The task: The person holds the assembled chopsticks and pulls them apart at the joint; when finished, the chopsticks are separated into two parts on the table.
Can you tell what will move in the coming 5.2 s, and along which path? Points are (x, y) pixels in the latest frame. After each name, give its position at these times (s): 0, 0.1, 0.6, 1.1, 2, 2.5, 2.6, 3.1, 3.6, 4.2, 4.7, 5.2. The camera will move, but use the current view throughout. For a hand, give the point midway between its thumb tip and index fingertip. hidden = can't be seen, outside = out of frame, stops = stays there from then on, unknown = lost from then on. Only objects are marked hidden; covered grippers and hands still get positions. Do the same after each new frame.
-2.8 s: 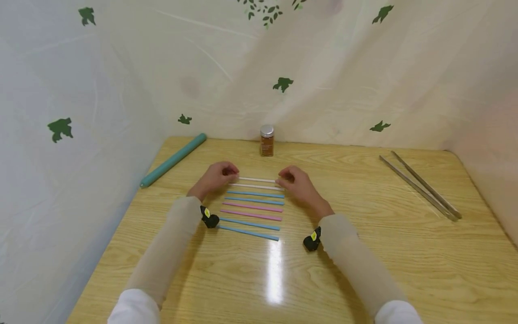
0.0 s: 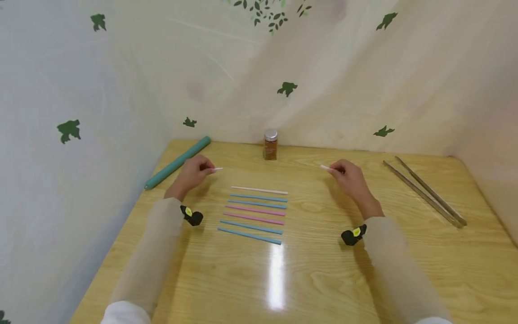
white chopstick tip half: (210, 169) (218, 169) (275, 165) (303, 164) stops
left hand: (217, 170) (222, 170) (279, 166) (306, 164) (309, 167) (311, 165) (311, 166) (312, 166) (319, 158) (288, 168) (255, 177) (245, 185)
right hand: (328, 170) (330, 169) (327, 166) (332, 166) (334, 167) (335, 167) (335, 167) (336, 167) (333, 163) (316, 171) (294, 180) (281, 188)

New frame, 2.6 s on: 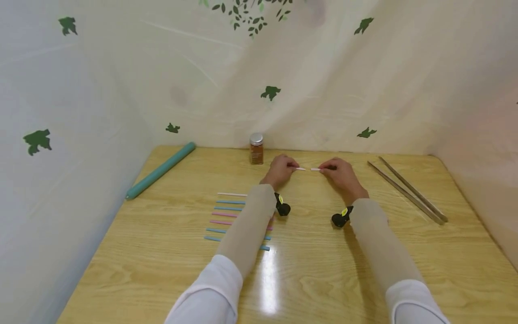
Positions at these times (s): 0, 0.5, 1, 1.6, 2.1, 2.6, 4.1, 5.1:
white chopstick tip half: (232, 193) (232, 193) (232, 193) (232, 193) (232, 193) (230, 197) (244, 193) (244, 191)
white chopstick handle half: (262, 196) (262, 196) (262, 196) (262, 196) (262, 196) (260, 196) (269, 190) (270, 188)
left hand: (298, 168) (299, 168) (305, 161) (275, 172) (241, 182) (232, 191) (250, 191) (250, 188)
right hand: (321, 169) (322, 169) (318, 165) (303, 173) (281, 184) (268, 192) (262, 190) (266, 188)

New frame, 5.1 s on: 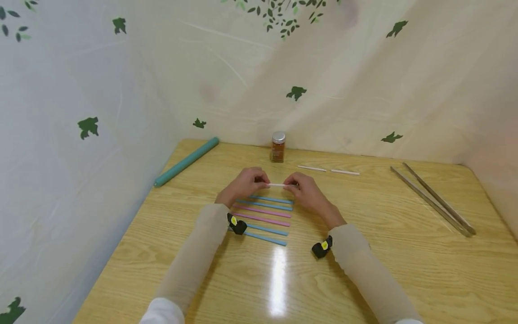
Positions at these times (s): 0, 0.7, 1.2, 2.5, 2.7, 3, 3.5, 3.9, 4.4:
white chopstick tip half: (266, 184) (267, 181) (268, 179) (220, 171) (214, 170) (235, 174) (285, 174) (304, 175) (310, 175)
white chopstick handle half: (290, 185) (292, 182) (294, 181) (355, 170) (365, 168) (366, 171) (357, 176) (350, 178) (346, 179)

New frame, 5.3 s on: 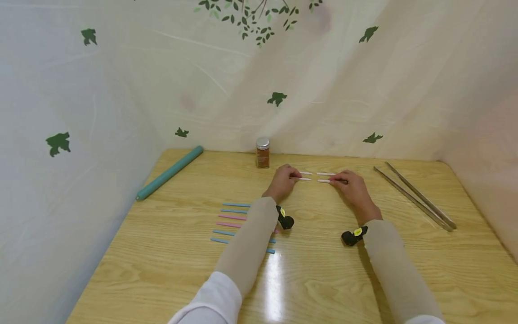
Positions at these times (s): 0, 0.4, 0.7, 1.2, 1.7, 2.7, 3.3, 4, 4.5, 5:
left hand: (300, 179) (301, 179) (301, 179) (302, 175) (287, 177) (235, 195) (239, 202) (240, 200) (249, 200) (253, 198)
right hand: (331, 181) (331, 181) (331, 181) (330, 176) (310, 179) (274, 197) (272, 206) (274, 204) (273, 199) (265, 200)

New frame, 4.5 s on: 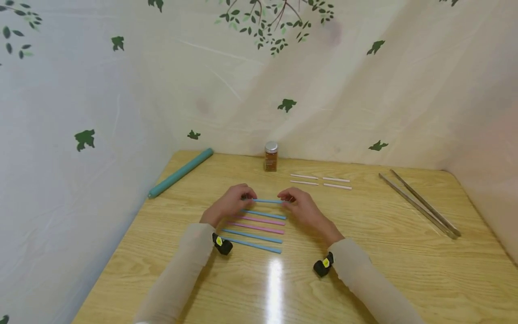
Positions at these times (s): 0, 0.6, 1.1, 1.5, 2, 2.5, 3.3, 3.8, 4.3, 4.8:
blue chopstick tip half: (255, 201) (255, 199) (256, 197) (248, 193) (239, 188) (284, 186) (304, 190) stops
blue chopstick handle half: (280, 202) (279, 201) (280, 199) (303, 192) (329, 193) (338, 192) stops
right hand: (280, 200) (273, 201) (275, 198) (301, 192) (327, 191) (338, 192) (337, 192) (335, 192) (335, 191) (326, 191)

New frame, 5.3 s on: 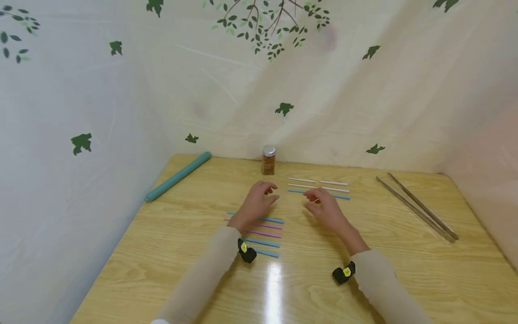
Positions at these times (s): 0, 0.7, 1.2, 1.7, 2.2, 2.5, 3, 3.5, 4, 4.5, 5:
blue chopstick tip half: (232, 213) (232, 213) (240, 216) (241, 217) (249, 214) (252, 213) (253, 211) (245, 206) (238, 202) (270, 200) (290, 200)
blue chopstick handle half: (272, 220) (272, 220) (270, 220) (271, 219) (276, 215) (278, 213) (278, 211) (283, 208) (316, 200) (334, 200) (334, 200)
left hand: (279, 193) (245, 203) (241, 211) (243, 212) (252, 213) (257, 211) (261, 210) unknown
right hand: (305, 199) (283, 211) (277, 217) (277, 218) (278, 213) (273, 211) (271, 211) (282, 207) (312, 200) (331, 199) (334, 200)

